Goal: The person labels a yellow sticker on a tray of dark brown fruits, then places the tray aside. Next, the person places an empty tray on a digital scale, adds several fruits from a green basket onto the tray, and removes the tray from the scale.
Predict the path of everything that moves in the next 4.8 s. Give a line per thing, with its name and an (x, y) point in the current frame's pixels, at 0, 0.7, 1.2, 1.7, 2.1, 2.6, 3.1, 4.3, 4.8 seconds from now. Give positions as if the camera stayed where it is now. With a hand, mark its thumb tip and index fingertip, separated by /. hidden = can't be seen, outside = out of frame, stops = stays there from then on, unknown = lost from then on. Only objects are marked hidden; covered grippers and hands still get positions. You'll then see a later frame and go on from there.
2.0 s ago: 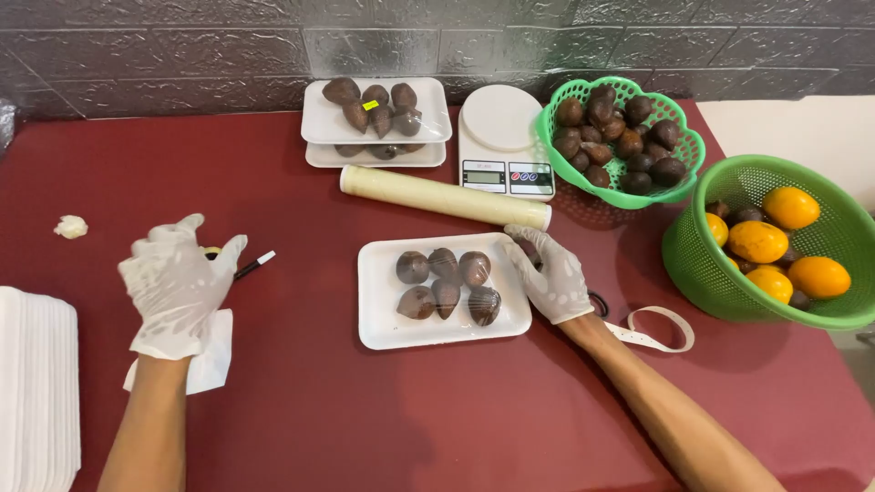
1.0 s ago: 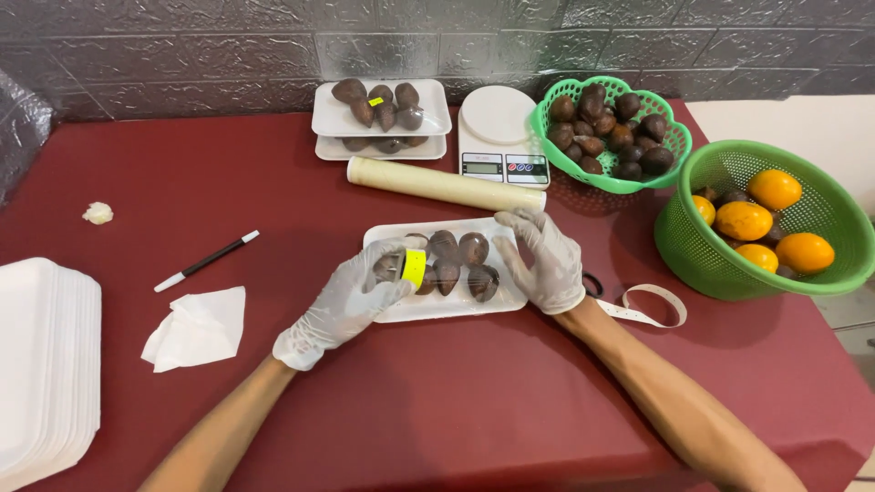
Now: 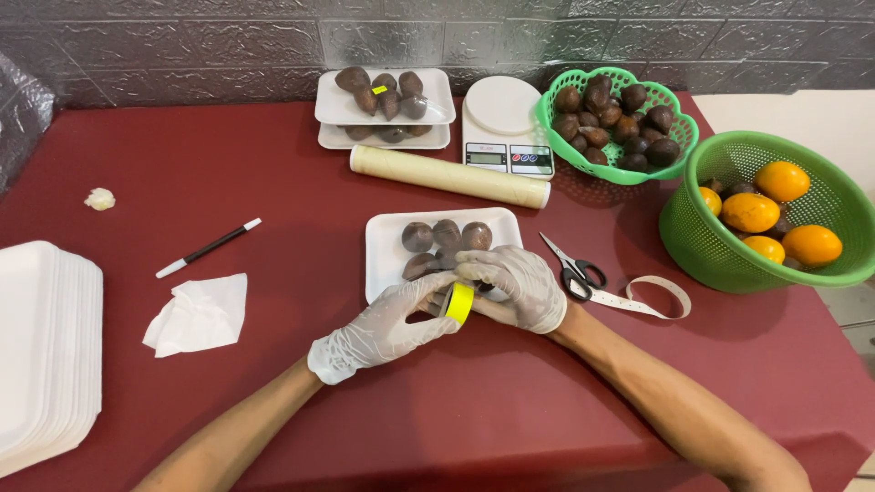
roll of yellow stickers: (455, 302) (477, 283) (464, 298) (467, 301) (458, 303) (457, 295) (335, 251) (326, 251) (326, 251)
black marker pen: (209, 247) (211, 247) (286, 260) (422, 284) (426, 305) (421, 300) (319, 245) (507, 318) (498, 335)
white marker cap: (170, 269) (167, 270) hidden hidden hidden hidden hidden (452, 297) (434, 322)
left hand: (459, 324)/(464, 275) (261, 228)/(233, 201) (321, 208)/(325, 197) (436, 297)/(439, 272) (453, 345)/(461, 278) (464, 320)/(460, 254) (342, 264)/(334, 217) (466, 321)/(470, 283) (436, 331)/(441, 331)
right hand: (460, 298)/(455, 267) (476, 272)/(474, 258) (470, 285)/(467, 275) (466, 293)/(463, 273) (455, 291)/(459, 267) (459, 293)/(461, 268) (477, 266)/(479, 246) (464, 314)/(483, 312) (460, 343)/(453, 332)

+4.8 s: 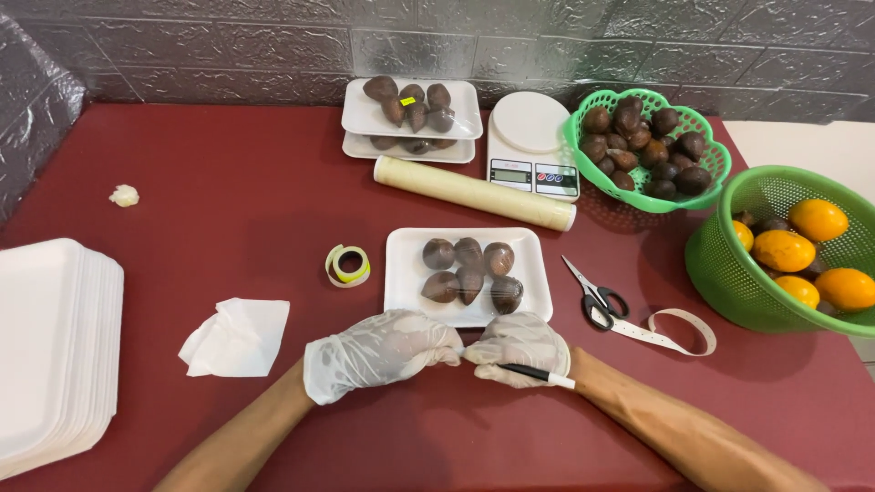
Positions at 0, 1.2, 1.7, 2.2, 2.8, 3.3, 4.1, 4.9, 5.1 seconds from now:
roll of yellow stickers: (349, 265) (358, 252) (471, 322) (479, 304) (474, 319) (480, 317) (467, 315) (469, 324) (463, 322)
black marker pen: (522, 369) (511, 340) (520, 310) (534, 296) (524, 306) (526, 306) (516, 323) (519, 325) (532, 326)
white marker cap: (458, 353) hidden (295, 222) stops
left hand: (455, 356)/(459, 354) (364, 274)/(361, 233) (482, 333)/(484, 293) (463, 323)/(454, 269) (462, 327)/(445, 255) (470, 327)/(474, 302) (459, 312)/(462, 288) (486, 342)/(486, 291) (475, 340)/(474, 292)
right hand: (479, 370)/(472, 358) (484, 336)/(474, 323) (474, 328)/(497, 313) (473, 311)/(494, 297) (475, 322)/(493, 310) (482, 325)/(501, 310) (463, 339)/(485, 321) (481, 340)/(483, 320) (519, 323)/(503, 271)

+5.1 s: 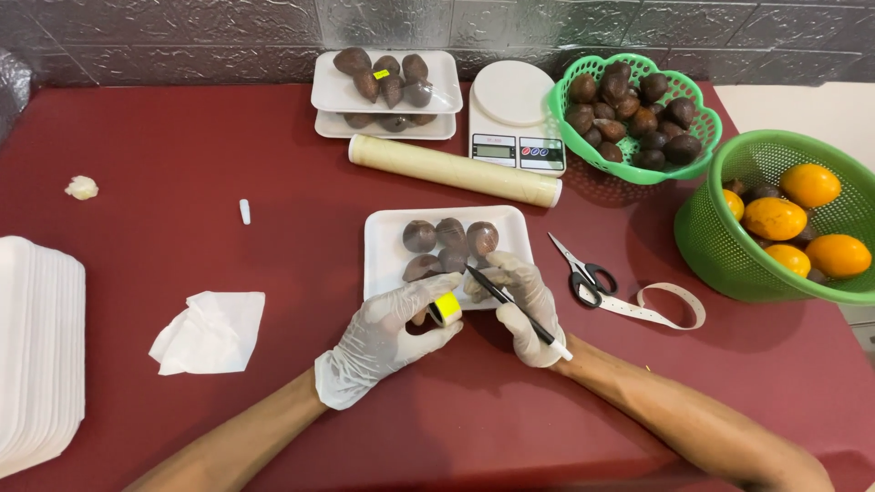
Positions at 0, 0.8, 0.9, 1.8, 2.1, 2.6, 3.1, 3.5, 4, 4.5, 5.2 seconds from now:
right hand: (503, 309)/(485, 253) (456, 320)/(461, 309) (456, 315)/(459, 307) (465, 316)/(465, 302) stops

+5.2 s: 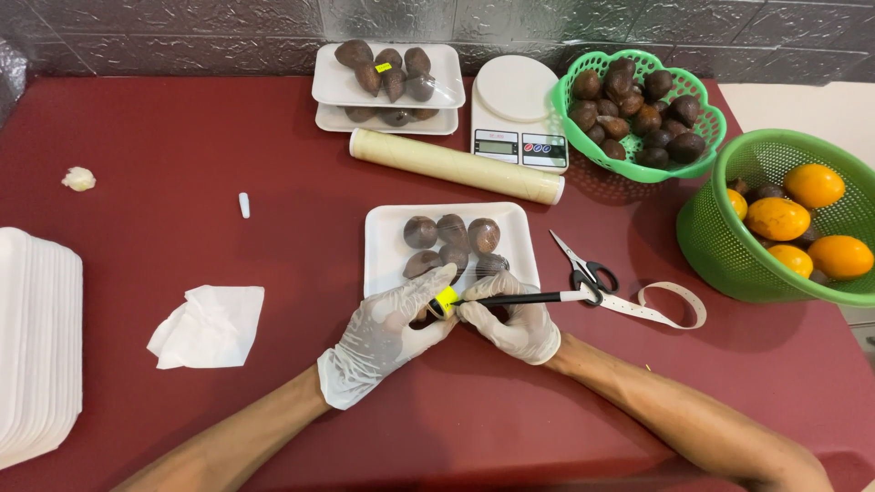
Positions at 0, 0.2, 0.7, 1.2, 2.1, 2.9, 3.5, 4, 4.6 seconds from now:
left hand: (460, 312)/(455, 268) (458, 311)/(453, 267) (462, 309)/(456, 263) (464, 308)/(459, 265) (463, 310)/(457, 261) (465, 310)/(459, 263) (453, 307)/(449, 261) (446, 295)/(446, 264) (442, 297)/(440, 264)
right hand: (462, 309)/(465, 296) (462, 307)/(466, 296) (462, 304)/(464, 295) (465, 306)/(467, 294) (465, 298)/(469, 286) (477, 294)/(480, 284) (450, 314)/(467, 284) (450, 312)/(467, 282) (449, 307)/(462, 279)

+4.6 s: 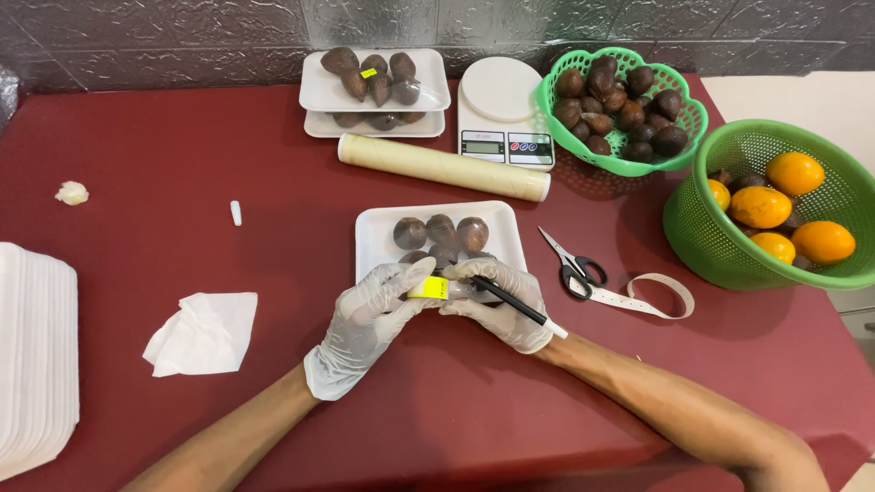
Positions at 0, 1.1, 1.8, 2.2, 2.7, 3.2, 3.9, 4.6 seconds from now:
left hand: (432, 295)/(429, 262) (436, 292)/(431, 266) (439, 297)/(431, 271) (434, 297)/(439, 285) (437, 298)/(439, 286) (434, 298)/(438, 282) stops
right hand: (440, 305)/(452, 276) (447, 294)/(464, 271) (443, 305)/(461, 277) (445, 304)/(456, 276) (449, 296)/(461, 267) (450, 294)/(457, 278) (447, 298)/(458, 279) (459, 298)/(467, 283)

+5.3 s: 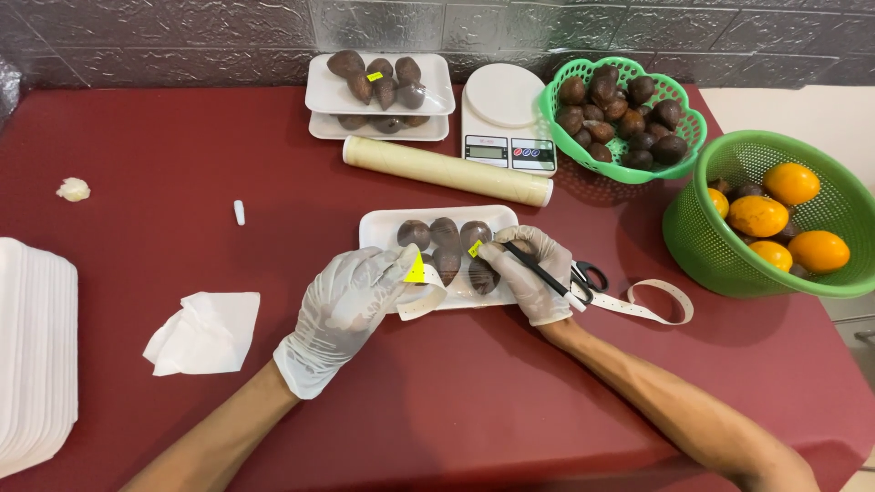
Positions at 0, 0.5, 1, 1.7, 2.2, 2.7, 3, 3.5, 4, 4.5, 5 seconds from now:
roll of yellow stickers: (416, 273) (414, 273) (414, 273) (414, 272) (412, 272) (302, 193) (221, 186) (179, 202) (178, 207) (168, 206) (158, 204)
black marker pen: (537, 271) (538, 267) (544, 278) (528, 287) (536, 283) (549, 262) (555, 260) (556, 259) (550, 223) (561, 182) (567, 204)
left hand: (408, 282)/(413, 257) (404, 278)/(410, 257) (403, 279)/(406, 258) (406, 279)/(411, 254) (401, 280)/(405, 255) (307, 193)/(287, 160) (217, 177)/(198, 148) (156, 186)/(144, 181) (167, 183)/(134, 190) (210, 176)/(179, 148) (250, 212)/(228, 205)
right hand: (484, 250)/(496, 243) (490, 237)/(499, 237) (500, 227)/(490, 237) (477, 251)/(470, 249) (486, 245)/(481, 243) (534, 221)/(520, 221) (531, 216)/(518, 226) (527, 226)/(510, 226) (515, 214)/(522, 205) (554, 202)/(529, 189) (544, 199)/(536, 200)

